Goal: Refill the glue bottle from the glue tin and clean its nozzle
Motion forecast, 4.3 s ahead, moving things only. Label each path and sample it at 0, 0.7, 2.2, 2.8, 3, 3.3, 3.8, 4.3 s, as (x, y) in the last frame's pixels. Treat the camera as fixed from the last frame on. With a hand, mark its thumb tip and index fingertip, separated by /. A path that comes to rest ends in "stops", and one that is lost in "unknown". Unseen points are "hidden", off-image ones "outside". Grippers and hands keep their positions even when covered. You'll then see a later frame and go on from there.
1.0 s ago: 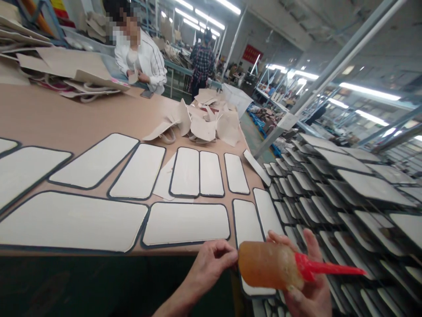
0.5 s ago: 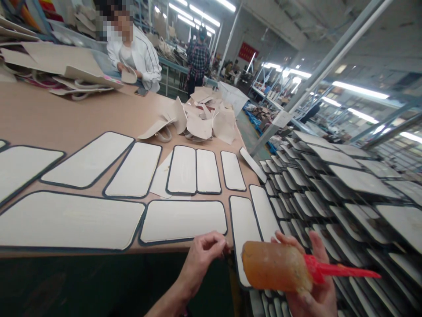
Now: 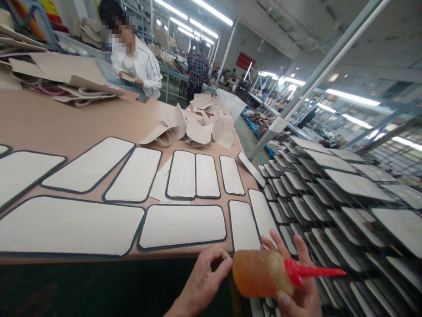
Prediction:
amber glue squeeze bottle with red nozzle: (266, 274) (236, 229) (230, 233) (223, 227) (220, 227) (217, 226) (217, 229) (228, 235)
left hand: (234, 259)/(229, 274) (207, 248)/(204, 226) (219, 239)/(224, 224) (221, 236)/(221, 219) (219, 234)/(217, 219) (215, 232)/(212, 218) (214, 238)/(211, 221) (223, 249)/(218, 227)
right hand: (284, 283)/(296, 239) (239, 226)/(258, 217) (230, 237)/(240, 220) (251, 237)/(259, 224) (253, 230)/(253, 223) (245, 228)/(242, 222) (218, 241)/(231, 220) (227, 236)/(227, 226)

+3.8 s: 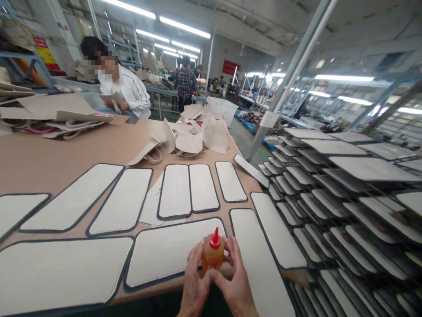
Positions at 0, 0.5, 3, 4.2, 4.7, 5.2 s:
amber glue squeeze bottle with red nozzle: (214, 251) (229, 257) (225, 246) (223, 246) stops
left hand: (211, 263)/(207, 241) (225, 275)/(217, 246) (219, 252)/(214, 236) (224, 261)/(215, 233) (226, 261)/(213, 236) (205, 241)/(212, 230)
right hand: (215, 268)/(230, 237) (226, 260)/(227, 244) (222, 257)/(225, 256) (226, 267)/(230, 249) (233, 264)/(240, 252) (232, 266)/(235, 251)

